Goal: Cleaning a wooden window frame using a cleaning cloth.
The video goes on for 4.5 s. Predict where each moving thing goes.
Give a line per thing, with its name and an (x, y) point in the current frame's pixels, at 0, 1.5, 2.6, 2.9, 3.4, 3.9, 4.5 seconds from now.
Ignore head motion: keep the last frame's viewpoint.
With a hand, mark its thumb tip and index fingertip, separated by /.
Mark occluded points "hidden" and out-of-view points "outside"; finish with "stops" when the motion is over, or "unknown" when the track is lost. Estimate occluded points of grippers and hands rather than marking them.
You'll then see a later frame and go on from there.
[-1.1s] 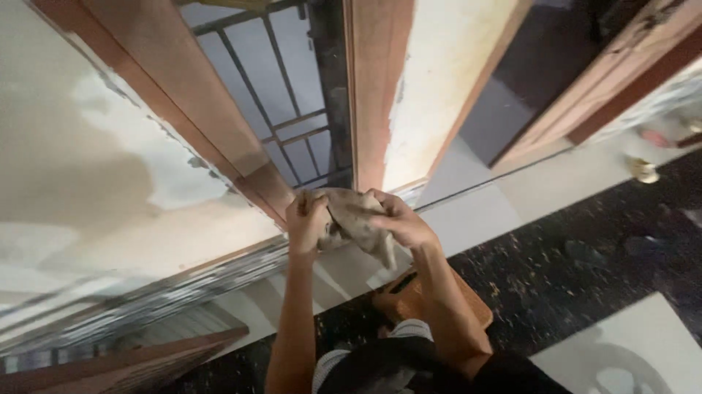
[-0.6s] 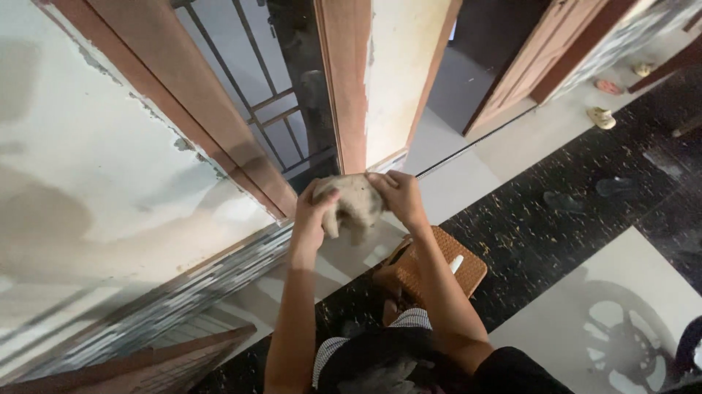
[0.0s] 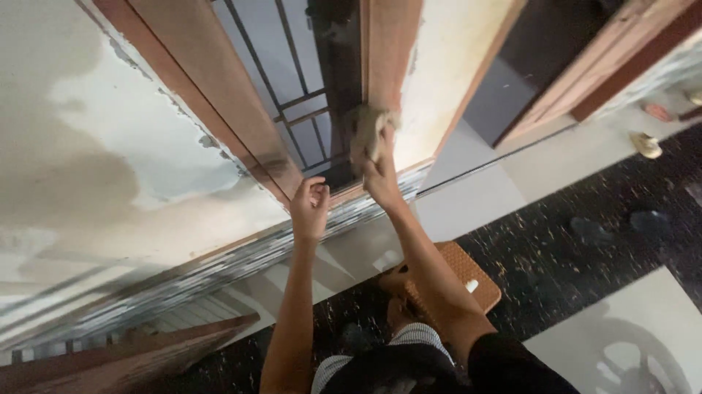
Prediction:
beige cleaning cloth: (371, 134) (363, 106) (331, 105) (325, 101) (352, 124) (336, 120) (329, 85)
left hand: (329, 188)/(324, 180) (297, 157)/(296, 151) (283, 131)/(266, 115) stops
right hand: (362, 157)/(376, 121) (337, 126)/(345, 96) (301, 122)/(305, 97) (299, 110)/(304, 85) (329, 137)/(339, 112) (309, 129)/(313, 104) (307, 98)/(302, 79)

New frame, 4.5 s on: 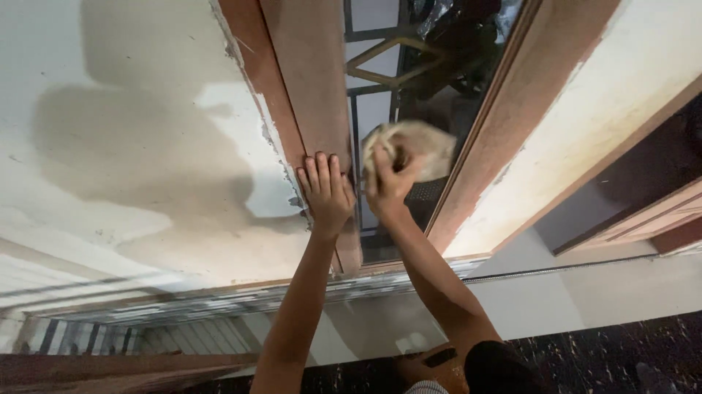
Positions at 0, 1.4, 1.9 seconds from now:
beige cleaning cloth: (408, 150) (370, 145) (374, 179)
right hand: (381, 156)/(384, 138) (349, 168)/(348, 135) (358, 195)/(353, 170)

